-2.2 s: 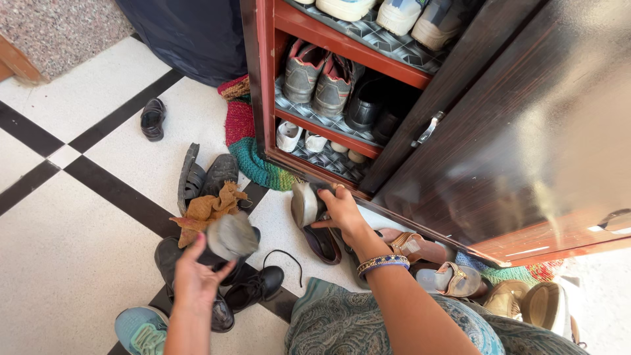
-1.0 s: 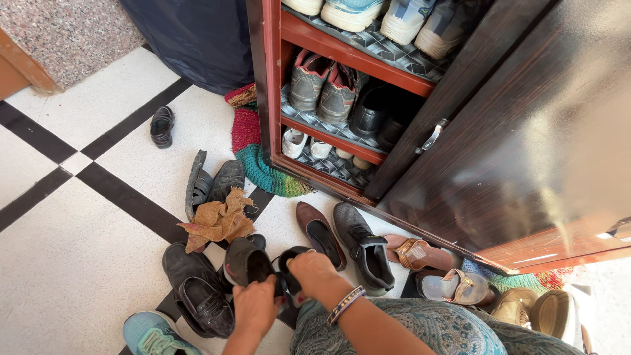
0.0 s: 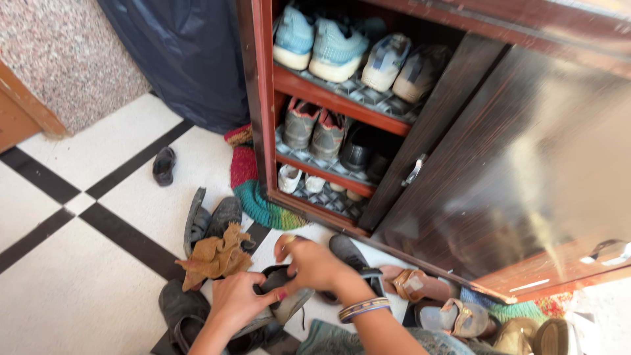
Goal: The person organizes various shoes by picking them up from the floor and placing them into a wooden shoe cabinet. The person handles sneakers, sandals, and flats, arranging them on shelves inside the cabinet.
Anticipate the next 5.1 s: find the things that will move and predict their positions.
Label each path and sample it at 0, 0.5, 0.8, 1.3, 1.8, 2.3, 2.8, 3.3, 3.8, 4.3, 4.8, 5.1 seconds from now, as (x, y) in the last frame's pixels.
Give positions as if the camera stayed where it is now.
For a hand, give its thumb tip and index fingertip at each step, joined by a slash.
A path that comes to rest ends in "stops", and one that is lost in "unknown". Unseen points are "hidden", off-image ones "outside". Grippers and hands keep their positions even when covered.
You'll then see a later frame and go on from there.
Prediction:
grey sneaker with white sole (left shoe): (250, 316) (256, 171) (294, 99) (311, 57) (311, 64) (335, 21) (322, 38) (316, 13) (301, 12) (311, 10) (316, 9) (316, 13)
grey sneaker with white sole (right shoe): (284, 293) (323, 212) (355, 167) (377, 117) (376, 123) (400, 84) (373, 84) (371, 51) (363, 38) (369, 32) (372, 32) (374, 37)
left hand: (286, 296)/(261, 294) (322, 248)/(297, 213) (358, 197)/(336, 163) (384, 147)/(358, 117) (400, 142)/(378, 118) (394, 89)/(380, 71) (349, 95)/(352, 85) (358, 39)/(355, 36) (346, 8)/(346, 9) (394, 28)/outside (378, 23)/outside (381, 48)/(360, 15)
right hand: (284, 297)/(283, 259) (363, 179)/(357, 182) (400, 164)/(391, 153) (374, 170)/(418, 121) (374, 162)/(413, 132) (406, 118)/(447, 82) (377, 120)/(418, 73) (384, 60)/(408, 47) (366, 65)/(398, 33) (382, 88)/(399, 35) (368, 80)/(376, 40) (363, 103)/(373, 74)

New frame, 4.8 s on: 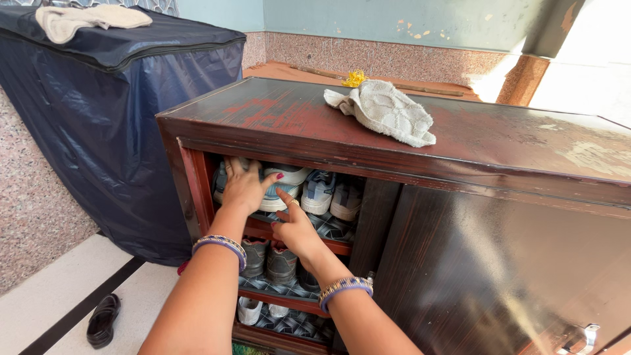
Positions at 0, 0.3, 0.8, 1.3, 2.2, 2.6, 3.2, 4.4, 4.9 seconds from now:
left hand: (281, 176)/(257, 160) (286, 196)/(263, 175) outside/(209, 351) outside outside outside outside outside outside
right hand: (277, 228)/(280, 191) (273, 255)/(281, 222) outside outside outside outside outside outside outside

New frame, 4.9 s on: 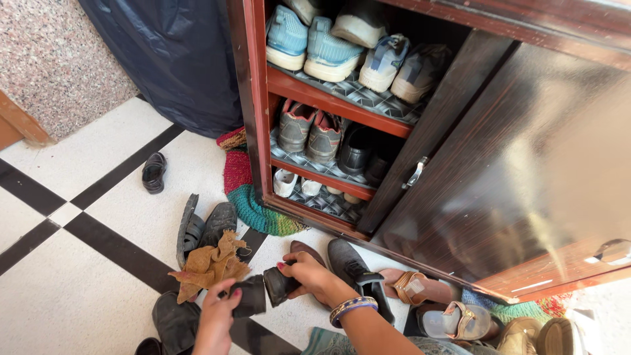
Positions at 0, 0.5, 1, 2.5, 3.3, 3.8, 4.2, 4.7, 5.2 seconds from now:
small black lace-up shoe: (245, 297) (246, 301) (248, 300) (445, 10) outside hidden hidden hidden hidden
small black lace-up shoe with loose lace: (280, 284) (276, 281) (278, 286) (433, 76) (461, 59) (461, 37) hidden hidden hidden
left hand: (236, 294)/(232, 283) (228, 293)/(230, 286) (235, 288)/(237, 283) (407, 129)/(401, 107) (431, 98)/(429, 80) (455, 42)/(449, 26) (451, 17)/(447, 6) (430, 53)/(425, 49) (416, 177)/(415, 158)
right hand: (281, 266)/(286, 260) (272, 274)/(281, 257) (278, 282)/(279, 265) (410, 156)/(425, 99) (411, 135)/(473, 81) (409, 141)/(459, 85) (410, 142)/(458, 87) (441, 136)/(472, 89) (470, 150)/(467, 127)

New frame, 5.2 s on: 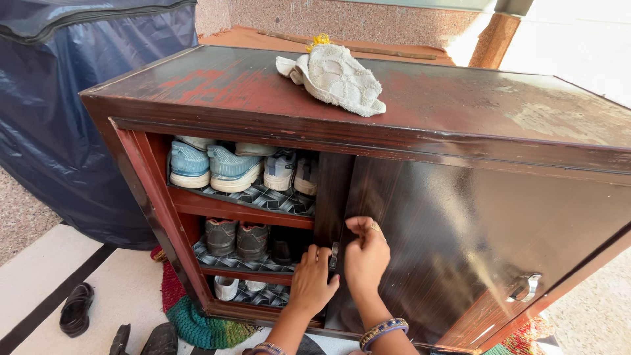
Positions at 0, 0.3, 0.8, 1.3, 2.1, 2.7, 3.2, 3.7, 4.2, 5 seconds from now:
left sliding cabinet door: (331, 212) (333, 216) (327, 212) (266, 224) (314, 227) (314, 227) (314, 227) (314, 227) hidden hidden
right sliding cabinet door: (458, 247) (458, 247) (458, 247) (458, 247) (458, 247) (461, 259) (357, 237) (304, 230) (292, 225) (292, 225)
left hand: (334, 272)/(327, 255) (342, 264)/(330, 263) (323, 258)/(316, 256) (227, 248)/(218, 246) (366, 247)/(356, 228) (373, 244)/(354, 226) (314, 216)/(289, 204) (360, 229)/(342, 199) (408, 272)/(415, 252) outside
right hand: (361, 243)/(351, 224) (362, 248)/(352, 231) (352, 252)/(340, 235) (389, 254)/(376, 236) (518, 289)/(555, 288) (525, 295)/(534, 286) (458, 285)/(453, 279) (390, 287)/(389, 275) (439, 290)/(430, 283) outside

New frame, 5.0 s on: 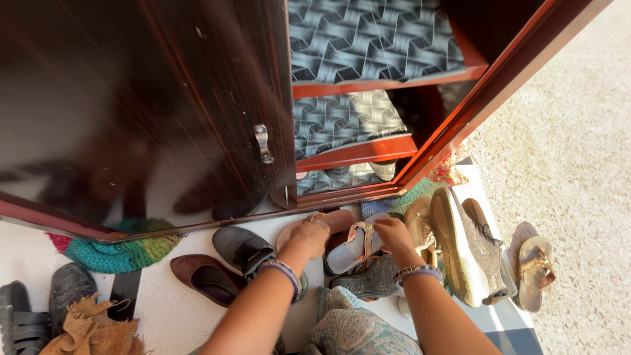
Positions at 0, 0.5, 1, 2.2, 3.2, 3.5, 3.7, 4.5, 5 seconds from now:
brown thong sandal: (369, 282) (379, 269) (376, 256) (319, 248) (332, 236) (348, 185) (364, 110) outside outside
grey thong sandal with gold strap: (355, 247) (355, 247) (355, 247) (358, 235) (382, 243) (422, 199) (441, 159) outside outside
left hand: (317, 247)/(323, 231) (344, 262)/(342, 239) (363, 269)/(357, 248) (324, 274)/(312, 248) (344, 249)/(336, 246) (357, 229)/(332, 188) (376, 189)/(335, 119) outside (310, 15)/outside
right hand: (376, 227)/(376, 223) (400, 256)/(414, 249) (396, 224)/(396, 227) (344, 251)/(367, 244) (390, 253)/(386, 257) (436, 222)/(434, 200) (460, 190)/(459, 167) (435, 2)/outside (335, 22)/outside

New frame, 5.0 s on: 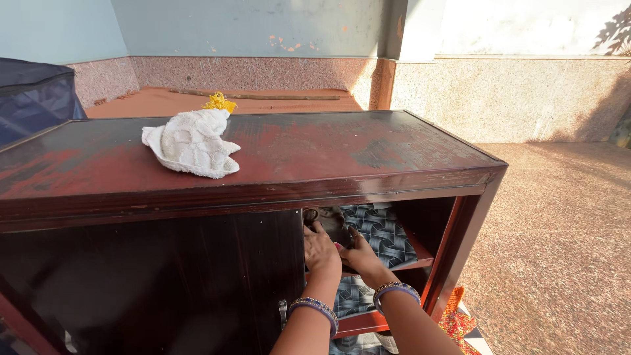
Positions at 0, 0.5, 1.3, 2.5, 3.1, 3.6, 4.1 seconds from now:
grey thong sandal with gold strap: (335, 227) (328, 224) (325, 240) (315, 254) stops
left hand: (323, 241)/(311, 224) (336, 251)/(337, 226) (324, 249)/(320, 225) (343, 253)/(342, 232) outside outside outside
right hand: (337, 247)/(348, 231) (335, 246)/(344, 232) (337, 246)/(338, 236) (348, 254)/(346, 243) outside outside outside

